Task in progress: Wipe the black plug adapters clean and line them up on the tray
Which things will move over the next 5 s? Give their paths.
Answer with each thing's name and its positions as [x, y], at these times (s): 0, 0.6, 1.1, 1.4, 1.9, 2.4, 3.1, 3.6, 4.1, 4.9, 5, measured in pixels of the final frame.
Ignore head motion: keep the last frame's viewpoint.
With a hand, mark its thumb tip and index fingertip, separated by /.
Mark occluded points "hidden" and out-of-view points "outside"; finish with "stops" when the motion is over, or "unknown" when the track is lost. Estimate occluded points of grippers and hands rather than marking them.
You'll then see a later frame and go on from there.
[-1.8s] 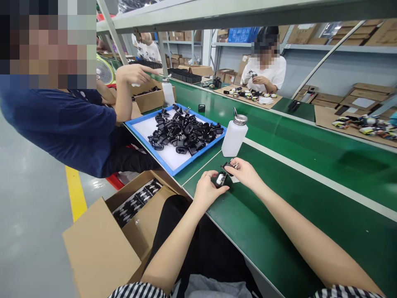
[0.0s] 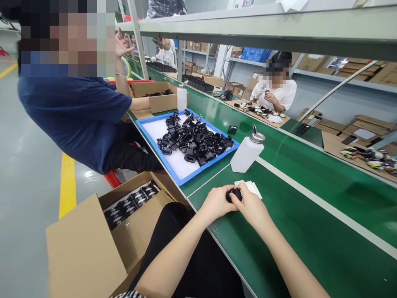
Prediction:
black plug cover with prongs: [234, 194] [236, 190] [236, 190] [238, 189] [238, 191] [239, 191] [236, 190] [238, 190] [230, 177] stops
black adapter body: [233, 198] [234, 196] [235, 196] [237, 194] [237, 196] [238, 196] [236, 195] [237, 194] [230, 180] stops
black adapter body: [232, 130] [232, 130] [232, 130] [232, 130] [232, 130] [232, 130] [232, 130] [232, 130] [236, 168] [240, 205] [240, 205]
left hand: [238, 207]/[239, 189] [228, 195]/[231, 180] [233, 197]/[231, 188] [235, 199]/[231, 188] [236, 198]/[233, 188] [231, 197]/[231, 188] [233, 198]/[233, 187] [231, 192]/[231, 191] [233, 185]/[233, 175] [232, 215]/[226, 197] [242, 218]/[234, 200]
right hand: [233, 195]/[234, 193] [240, 200]/[237, 188] [237, 199]/[237, 192] [239, 198]/[239, 191] [240, 200]/[240, 192] [239, 200]/[238, 191] [238, 200]/[237, 191] [238, 197]/[239, 195] unknown

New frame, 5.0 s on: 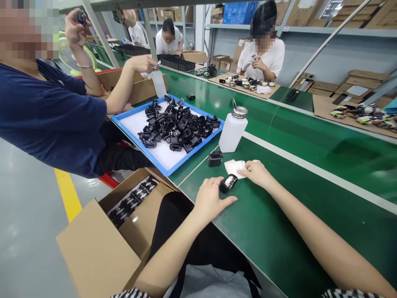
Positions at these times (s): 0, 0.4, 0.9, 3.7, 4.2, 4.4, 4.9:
white wiping cloth: [236, 168] [226, 177] [245, 166] hidden hidden [242, 166] [242, 166]
left hand: [232, 195]/[223, 179] [228, 189]/[226, 181] [222, 190]/[220, 175] unknown
right hand: [240, 168]/[244, 167] [237, 179]/[230, 166] [253, 163]/[257, 153] unknown

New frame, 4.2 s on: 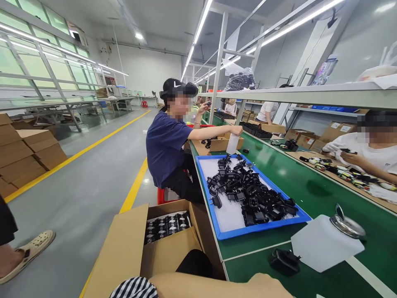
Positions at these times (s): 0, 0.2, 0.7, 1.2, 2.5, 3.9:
black adapter body: hidden hidden outside [278, 269] [276, 263] [276, 263]
black adapter body: [285, 185] [285, 185] [285, 185] outside outside outside
black plug cover with prongs: [216, 201] [216, 201] [216, 201] [216, 201] [221, 203] outside

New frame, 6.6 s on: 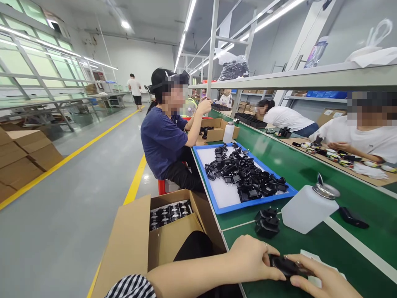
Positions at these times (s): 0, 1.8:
black plug cover with prongs: [268, 214] [268, 222]
black adapter body: [283, 270] [267, 248]
black plug cover with prongs: [287, 264] [269, 244]
black adapter body: [352, 219] outside
left hand: [287, 282]/[281, 264] [272, 259]/[268, 214]
right hand: [290, 273]/[279, 261] outside

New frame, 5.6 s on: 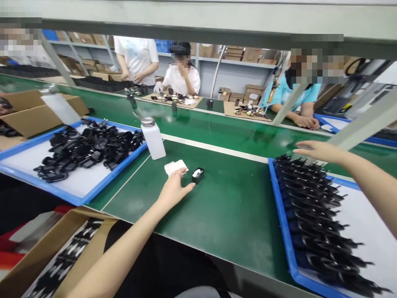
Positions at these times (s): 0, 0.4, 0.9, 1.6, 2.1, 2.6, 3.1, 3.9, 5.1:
black adapter body: [198, 175] [178, 182] [146, 186] [144, 187] [146, 185] [138, 192] [144, 188] stops
white wiping cloth: [176, 167] [176, 167] [174, 167] [151, 179] [170, 164] [135, 184] [152, 180] [145, 185] [162, 175]
left hand: [194, 183]/[187, 170] [179, 186]/[177, 180] [151, 190]/[151, 182] [150, 190]/[150, 182] [150, 190]/[150, 181] [150, 191]/[149, 188] [153, 192]/[152, 182] stops
right hand: [288, 148]/[295, 146] [200, 161]/[200, 158] [177, 166]/[176, 165] [162, 181]/[148, 179] [174, 159]/[172, 157] [149, 184]/[137, 184] [168, 179]/[155, 179] [161, 184]/[149, 187] [168, 174]/[171, 162]

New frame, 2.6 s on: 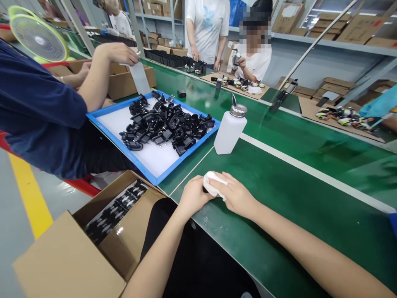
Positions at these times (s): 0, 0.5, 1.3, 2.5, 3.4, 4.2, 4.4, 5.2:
black adapter body: [207, 188] [215, 187] [212, 188] [218, 188] [221, 188] stops
black plug cover with prongs: hidden hidden hidden hidden [218, 170] [221, 183] stops
black adapter body: [182, 94] [182, 94] [182, 94] [182, 94] [182, 94] [182, 94] [182, 94] [263, 127]
white wiping cloth: [214, 184] [232, 185] [228, 190] [248, 184] [243, 176] stops
left hand: [217, 191]/[215, 186] [222, 195]/[219, 181] [221, 195]/[219, 181] [222, 198]/[220, 179] [216, 163]/[218, 168] [219, 192]/[216, 181] [218, 193]/[213, 184] [218, 193]/[217, 182]
right hand: [224, 186]/[209, 180] [243, 187]/[227, 181] [238, 192]/[222, 189] [247, 182]/[246, 164] [231, 182]/[228, 163] [222, 192]/[219, 181] [221, 194]/[221, 186] [255, 137]/[260, 134]

